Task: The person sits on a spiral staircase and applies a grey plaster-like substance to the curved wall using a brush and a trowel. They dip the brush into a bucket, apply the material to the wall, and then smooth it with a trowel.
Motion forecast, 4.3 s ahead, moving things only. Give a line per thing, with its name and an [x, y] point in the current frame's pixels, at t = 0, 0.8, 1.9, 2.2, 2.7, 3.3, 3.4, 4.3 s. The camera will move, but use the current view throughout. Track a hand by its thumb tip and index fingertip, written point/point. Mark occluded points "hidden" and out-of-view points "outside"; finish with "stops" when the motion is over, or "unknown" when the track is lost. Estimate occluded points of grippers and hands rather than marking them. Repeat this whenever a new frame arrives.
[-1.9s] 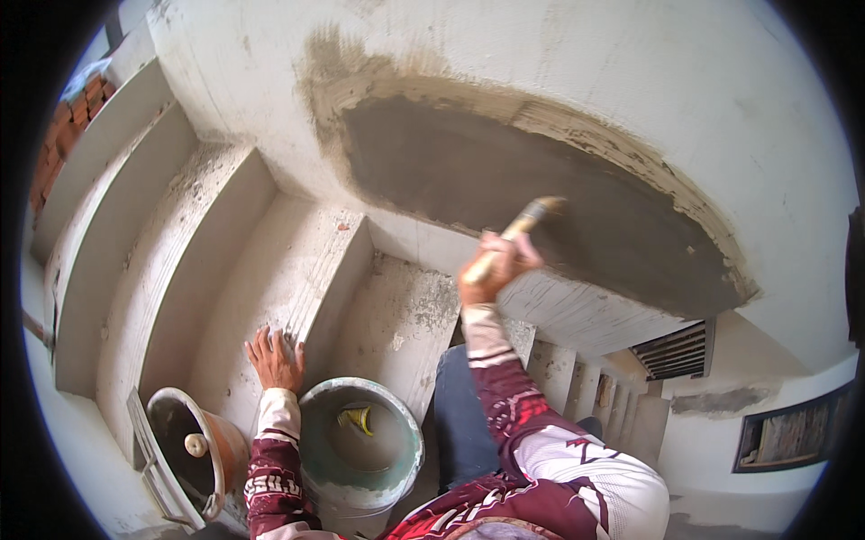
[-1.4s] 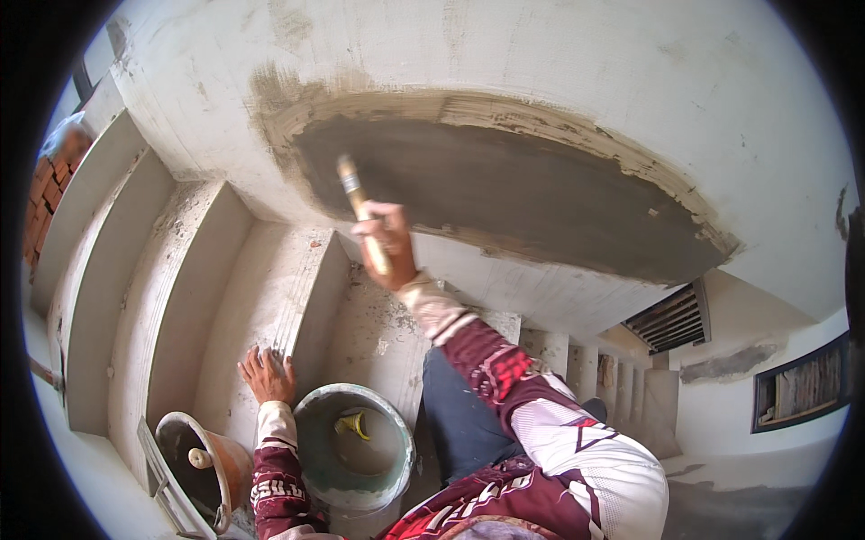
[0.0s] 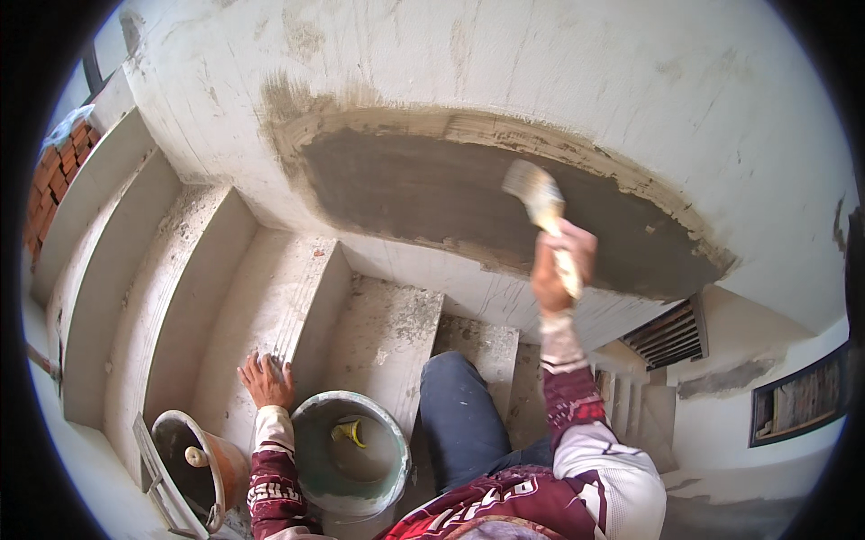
wooden-handled paintbrush: [550, 224] [357, 180] [584, 231] [353, 181] [390, 166] [347, 166] [299, 168] [653, 266]
right hand: [545, 236]/[550, 239] [351, 204]/[348, 200] [593, 245]/[595, 247] [348, 203]/[345, 200] [388, 180]/[387, 177] [337, 189]/[335, 186] [298, 188]/[293, 186] [636, 269]/[637, 271]

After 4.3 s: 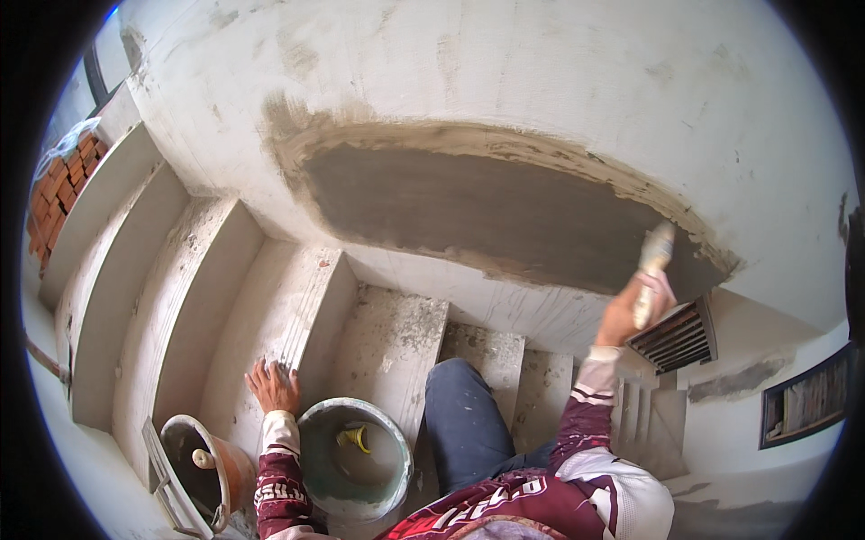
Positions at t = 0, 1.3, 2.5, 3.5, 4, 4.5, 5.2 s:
wooden-handled paintbrush: [651, 270] [709, 299] [402, 256] [323, 269] [470, 282] [599, 325] [349, 451]
left hand: [291, 375]/[274, 365] [284, 372]/[274, 362] [293, 373]/[275, 364] [296, 374]/[277, 365] [291, 374]/[273, 364] [290, 372]/[271, 361] [285, 438]/[272, 433]
right hand: [635, 273]/[636, 276] [702, 296]/[705, 297] [409, 270]/[406, 268] [327, 285]/[326, 283] [468, 299]/[467, 297] [591, 335]/[592, 339] [356, 460]/[347, 452]

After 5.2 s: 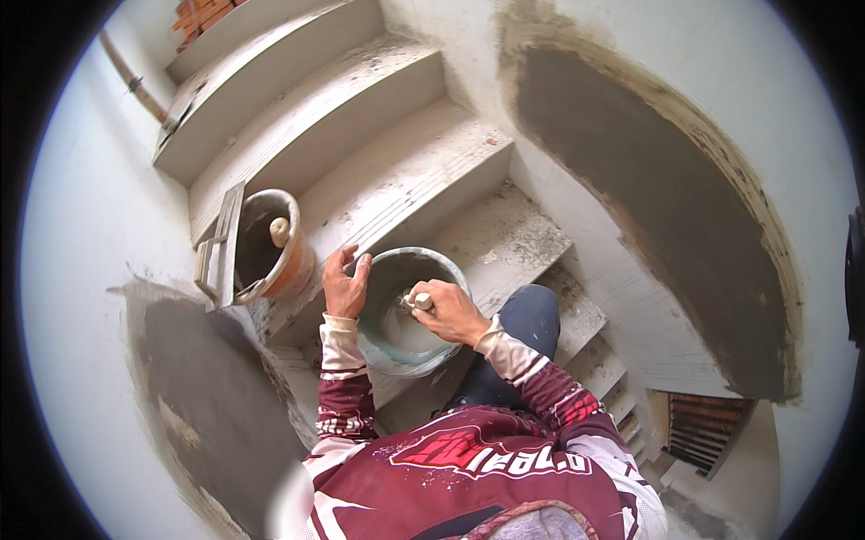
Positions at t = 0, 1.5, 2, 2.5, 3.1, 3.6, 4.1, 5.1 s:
wooden-handled paintbrush: [418, 301] [371, 376] stops
pointed trowel with wooden handle: [280, 232] [280, 232] [272, 234] [432, 228] [618, 367] [678, 408] [658, 419] [704, 421]
rectangular steel plastering trowel: [223, 247] [223, 247] [223, 244] [166, 226] [555, 275] [637, 419] [652, 501] [667, 507]
left hand: [366, 258]/[356, 249] [250, 298]/[244, 306] [206, 260]/[192, 263] [201, 272]/[190, 250] [544, 302]/[571, 292] [631, 415]/[647, 405] [633, 505]/[670, 487] [657, 524]/[668, 480]
right hand: [418, 312]/[416, 301] [345, 279]/[337, 236] [272, 230]/[278, 215] [498, 272]/[481, 252] [616, 405]/[612, 394] [670, 444]/[677, 430] [663, 439]/[669, 421] [702, 451]/[698, 438]

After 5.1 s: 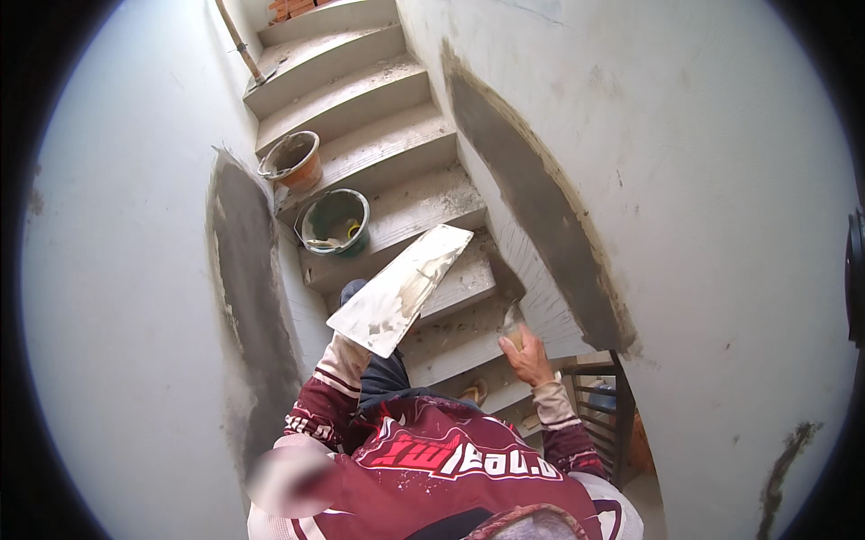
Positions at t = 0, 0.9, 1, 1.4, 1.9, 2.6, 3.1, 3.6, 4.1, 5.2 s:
pointed trowel with wooden handle: [511, 317] [475, 352] [495, 341] [525, 325] [409, 176] [307, 147] [321, 139] [386, 110] [431, 173] hidden
rectangular steel plastering trowel: [401, 290] [431, 300] [432, 316] [426, 309] [427, 260] [434, 275] [423, 276] [412, 276] [358, 230] [346, 174]
orange mortar bucket: [293, 162] [293, 162] [293, 162] [293, 162] [293, 162] [293, 162] [298, 152] [369, 141] [398, 182] [401, 196]
left hand: [378, 276]/[406, 270] [426, 297]/[447, 300] [427, 305]/[447, 308] [421, 305]/[435, 306] [419, 261]/[421, 257] [430, 252]/[434, 253] [410, 253]/[413, 255] [406, 266]/[407, 267] [342, 227]/[350, 218] [332, 177]/[342, 170]
right hand: [502, 342]/[508, 336] [485, 360]/[488, 347] [488, 356]/[495, 343] [514, 344]/[525, 331] [437, 208]/[447, 188] [327, 171]/[336, 166] [309, 150]/[317, 154] [395, 145]/[405, 139] [426, 196]/[435, 194] [427, 222]/[432, 225]

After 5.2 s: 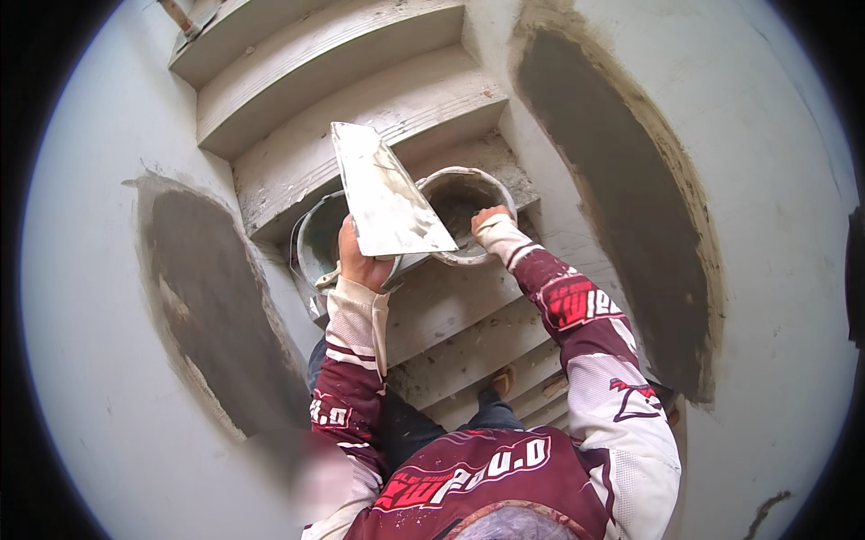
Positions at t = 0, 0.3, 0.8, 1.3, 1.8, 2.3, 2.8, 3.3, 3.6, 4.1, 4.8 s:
pointed trowel with wooden handle: hidden hidden [465, 232] [478, 236] [485, 225] [516, 246] [460, 248] [447, 261] [438, 270] [331, 178] [263, 157]
rectangular steel plastering trowel: [387, 196] [385, 193] [394, 192] [391, 193] [417, 200] [409, 200] [370, 196] [354, 192] [355, 192] [302, 224] [295, 243]
orange mortar bucket: [465, 216] [465, 216] [465, 216] [465, 216] [465, 216] [465, 216] [465, 216] [465, 216] [468, 226] [366, 130] [274, 140]
left hand: [362, 206]/[379, 192] [362, 200]/[381, 186] [365, 199]/[386, 187] [368, 206]/[387, 191] [406, 205]/[424, 194] [401, 201]/[419, 193] [385, 205]/[390, 207] [392, 211]/[375, 198] [398, 210]/[376, 191] [349, 220]/[329, 205] [328, 234]/[307, 218]
right hand: [482, 229]/[486, 231] [489, 235]/[486, 233] [481, 242]/[484, 234] [501, 245]/[499, 242] [487, 255]/[500, 229] [524, 279]/[528, 258] [470, 236]/[478, 223] [426, 212]/[445, 207] [487, 181]/[495, 175] [334, 38]/[345, 24] [335, 154]/[338, 136]

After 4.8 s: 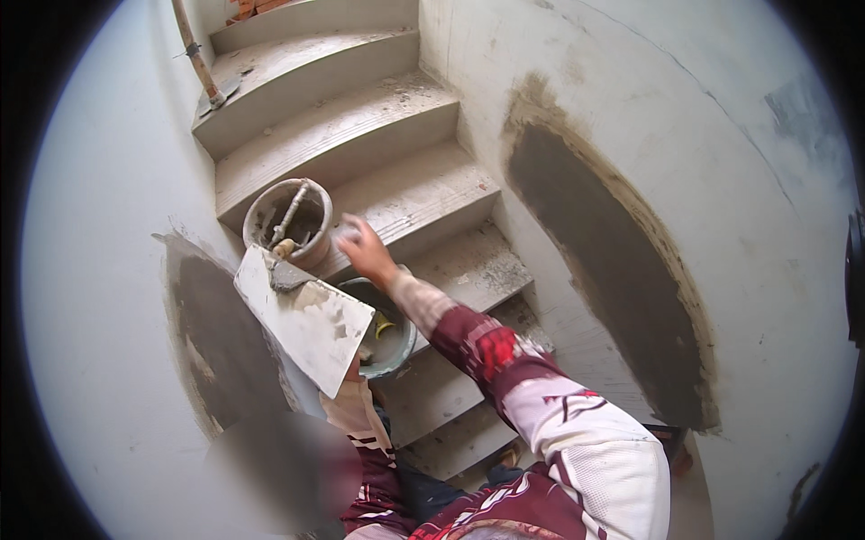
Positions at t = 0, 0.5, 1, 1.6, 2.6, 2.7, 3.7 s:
rectangular steel plastering trowel: [305, 319] [426, 281] [481, 396] [545, 423] [525, 279] [522, 263] [597, 223]
left hand: [338, 314]/[319, 297] [408, 300]/[421, 292] [462, 407]/[474, 409] [519, 438]/[541, 428] [515, 272]/[525, 272] [514, 258]/[521, 257] [585, 243]/[575, 231]
right hand: [347, 238]/[351, 220] [558, 504]/[563, 501] [510, 532]/[504, 514] outside/[508, 537] [683, 452]/[688, 445] [709, 449]/[717, 444] unknown

